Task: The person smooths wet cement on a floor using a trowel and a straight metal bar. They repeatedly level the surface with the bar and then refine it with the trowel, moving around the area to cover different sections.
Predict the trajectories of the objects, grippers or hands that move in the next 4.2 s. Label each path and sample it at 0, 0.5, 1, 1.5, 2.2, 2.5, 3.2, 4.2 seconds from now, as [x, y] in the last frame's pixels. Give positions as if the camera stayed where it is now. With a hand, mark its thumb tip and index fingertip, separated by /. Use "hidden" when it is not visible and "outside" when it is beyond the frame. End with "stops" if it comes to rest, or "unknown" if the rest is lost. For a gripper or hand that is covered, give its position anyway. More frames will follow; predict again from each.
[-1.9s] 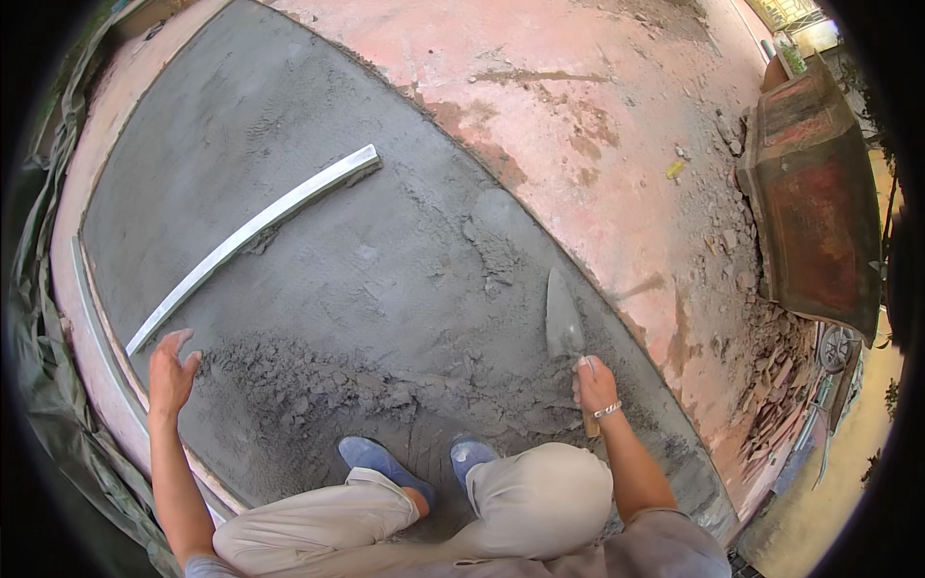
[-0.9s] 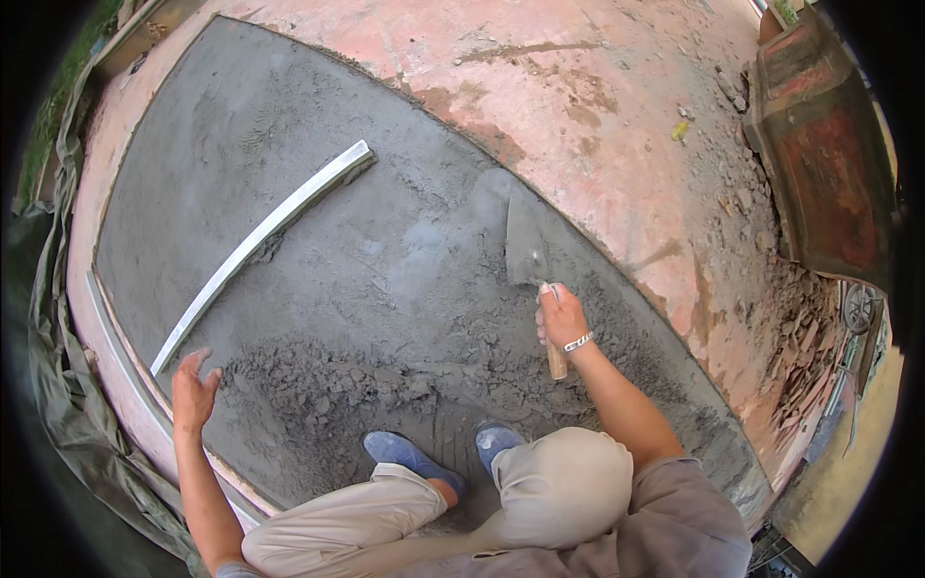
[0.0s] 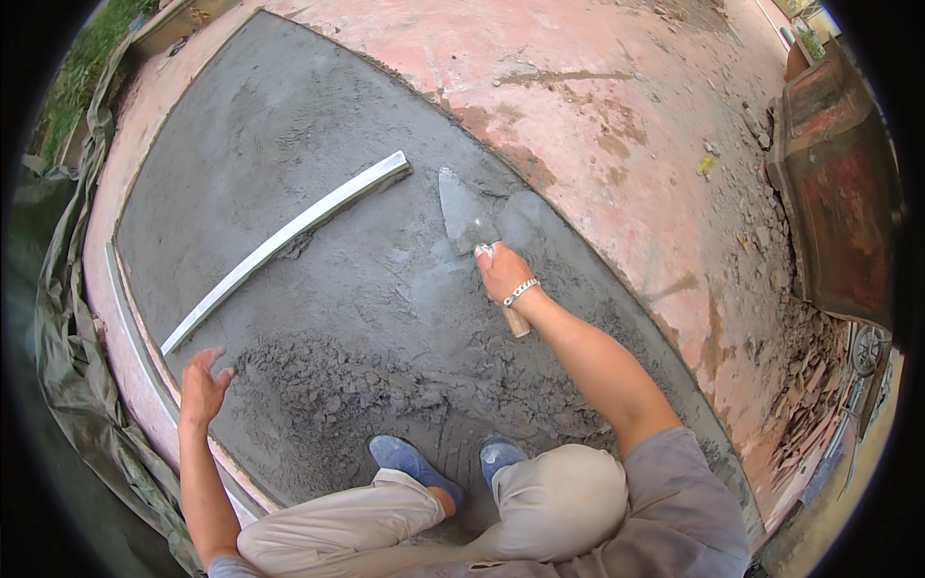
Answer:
pointed trowel with wooden handle: [471, 230] [490, 230] [543, 241] [613, 325] [668, 381] [643, 296] [696, 366] [637, 351]
right hand: [477, 248]/[491, 259] [505, 253]/[522, 255] [554, 262]/[565, 271] [620, 350]/[625, 359] [663, 416]/[670, 413] [648, 339]/[661, 332] [702, 407]/[713, 400] [648, 382]/[652, 384]

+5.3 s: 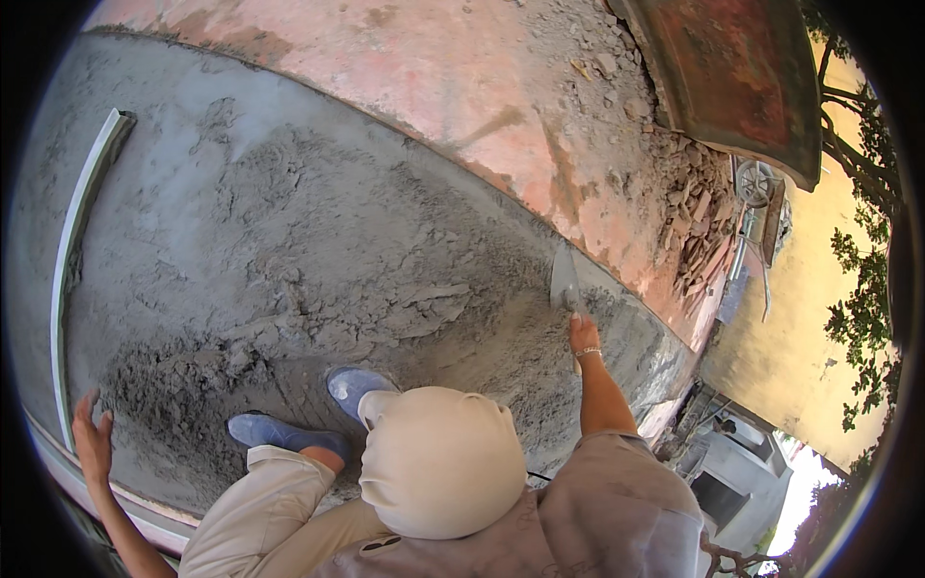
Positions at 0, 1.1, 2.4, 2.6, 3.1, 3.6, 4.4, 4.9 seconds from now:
pointed trowel with wooden handle: [567, 289] [520, 302] [466, 237] [488, 249] [403, 278] [370, 199] [327, 290] [291, 160]
right hand: [574, 313]/[576, 321] [500, 334]/[519, 330] [483, 270]/[496, 265] [505, 277]/[515, 275] [447, 313]/[459, 297] [402, 230]/[421, 218] [376, 305]/[384, 284] [327, 184]/[348, 168]

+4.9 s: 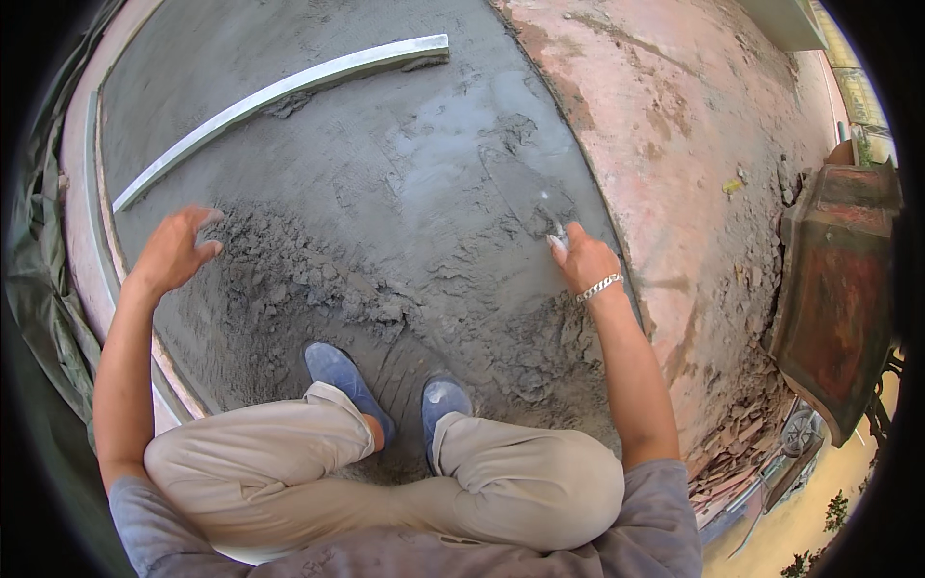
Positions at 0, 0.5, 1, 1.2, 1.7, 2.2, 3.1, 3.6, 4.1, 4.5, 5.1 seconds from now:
pointed trowel with wooden handle: [539, 205] [609, 236] [517, 181] [501, 246] [415, 238] [520, 198] [573, 315] [567, 305] [567, 288] [565, 279] [562, 274]
short aluminium screed bar: [264, 97] [264, 97] [264, 97] [264, 97] [264, 97] [264, 105] [229, 71] [257, 75] [291, 90] [319, 104] [334, 119]
left hand: [211, 248]/[213, 214] [209, 254]/[210, 222] [211, 253]/[212, 222] [211, 254]/[211, 225] [213, 232]/[214, 202] [232, 136]/[230, 114] [231, 82]/[223, 67] [256, 91]/[252, 72] [274, 113]/[274, 92] [293, 127]/[294, 104] [310, 142]/[314, 117]
right hand: [554, 244]/[573, 245] [595, 271]/[609, 280] [517, 219]/[529, 228] [525, 272]/[526, 290] [445, 267]/[462, 278] [540, 245]/[538, 266] [573, 370]/[566, 385] [571, 357]/[562, 372] [560, 344]/[552, 356] [556, 338]/[550, 352] [552, 335]/[546, 352]

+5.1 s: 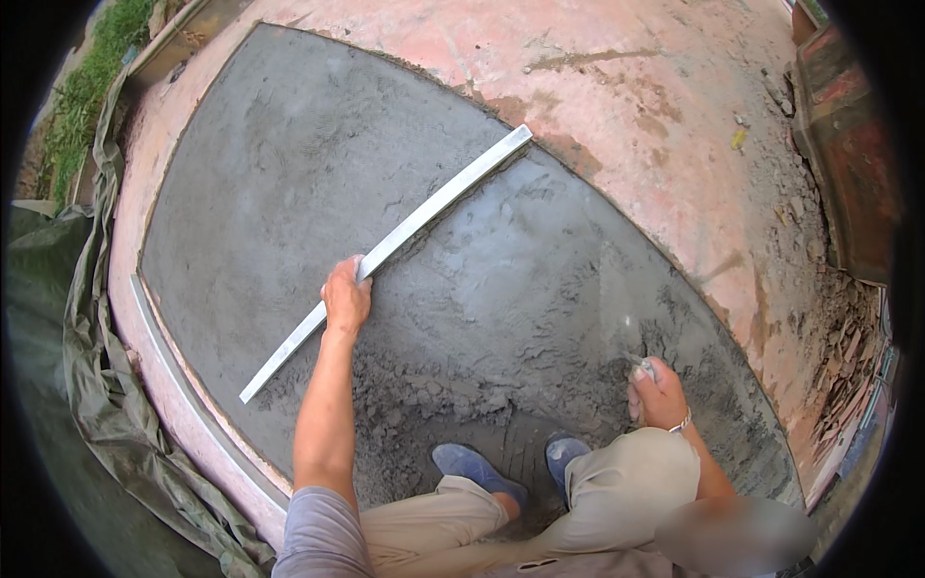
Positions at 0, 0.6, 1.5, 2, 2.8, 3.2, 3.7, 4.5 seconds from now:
pointed trowel with wooden handle: [623, 327] [642, 339] [632, 337] [624, 330] [688, 370] [712, 418] [681, 461] [681, 461]
short aluminium screed bar: [380, 254] [277, 222] [322, 218] [363, 245] [423, 278] [445, 285] [489, 294] [569, 338]
left hand: [369, 282]/[362, 259] [285, 243]/[270, 228] [325, 240]/[313, 220] [355, 276]/[346, 251] [393, 313]/[394, 285] [408, 318]/[412, 292] [431, 325]/[442, 300] [530, 348]/[546, 329]
right hand: [636, 371]/[636, 385] [650, 381]/[650, 393] [640, 380]/[641, 394] [635, 373]/[635, 387] [678, 403]/[677, 412] [690, 421]/[701, 413] [517, 295]/[512, 277] [616, 336]/[610, 329]

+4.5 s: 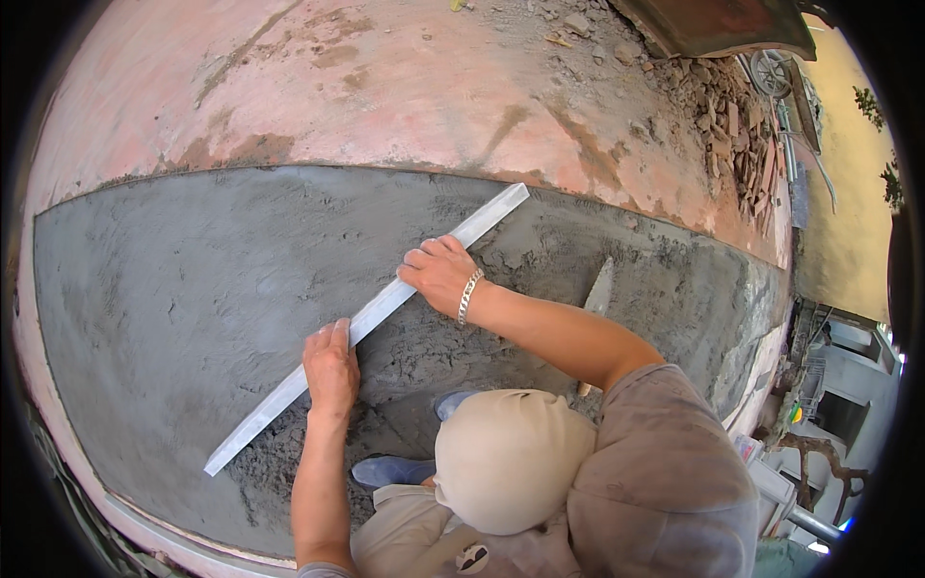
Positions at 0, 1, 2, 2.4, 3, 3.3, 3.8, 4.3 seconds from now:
short aluminium screed bar: [369, 316] [409, 294] [472, 313] [475, 322] [401, 185] [378, 225] [348, 235] [280, 173]
left hand: [343, 348]/[344, 323] [386, 315]/[391, 292] [354, 357]/[355, 341] [372, 356]/[373, 343] [301, 188]/[307, 181] [288, 234]/[292, 226] [274, 250]/[276, 238] [283, 183]/[287, 181]
right hand: [418, 280]/[409, 277] [489, 266]/[472, 258] [568, 284]/[555, 272] [574, 295]/[563, 280] [533, 208]/[527, 185] [523, 239]/[515, 216] [509, 251]/[500, 227] [507, 217]/[499, 190]

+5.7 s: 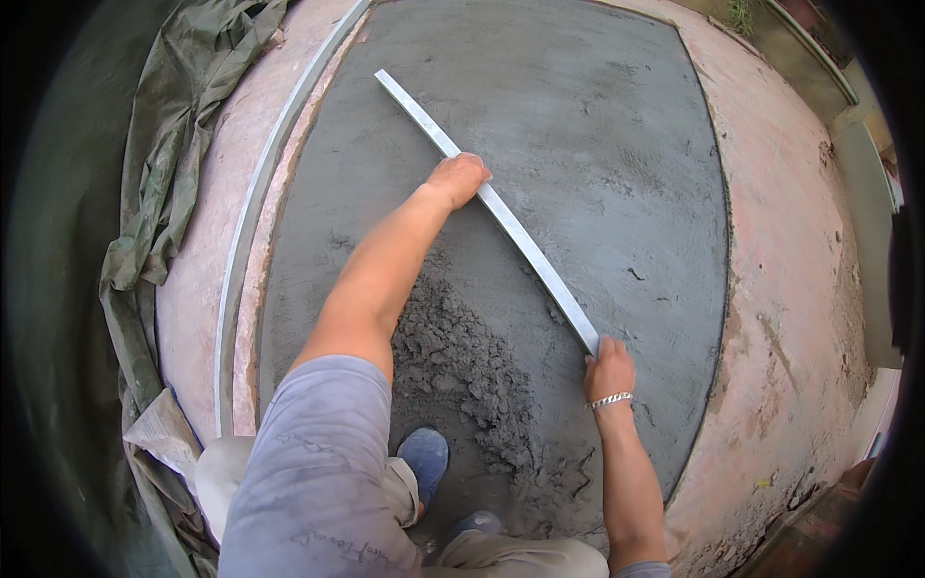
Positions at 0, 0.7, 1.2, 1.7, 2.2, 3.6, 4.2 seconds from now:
short aluminium screed bar: [500, 211] [456, 275] [470, 290] [468, 282] [472, 279] [411, 456] [432, 283]
left hand: [482, 180]/[481, 179] [437, 261]/[436, 258] [428, 273]/[439, 264] [326, 491]/[339, 480] [314, 550]/[319, 547] [339, 447]/[341, 444] [351, 268]/[361, 265]
right hand: [591, 363]/[603, 343] [612, 374]/[615, 354] [570, 354]/[581, 324] [516, 303]/[519, 298] [519, 300]/[521, 296] [506, 461]/[504, 456] [556, 322]/[551, 308]

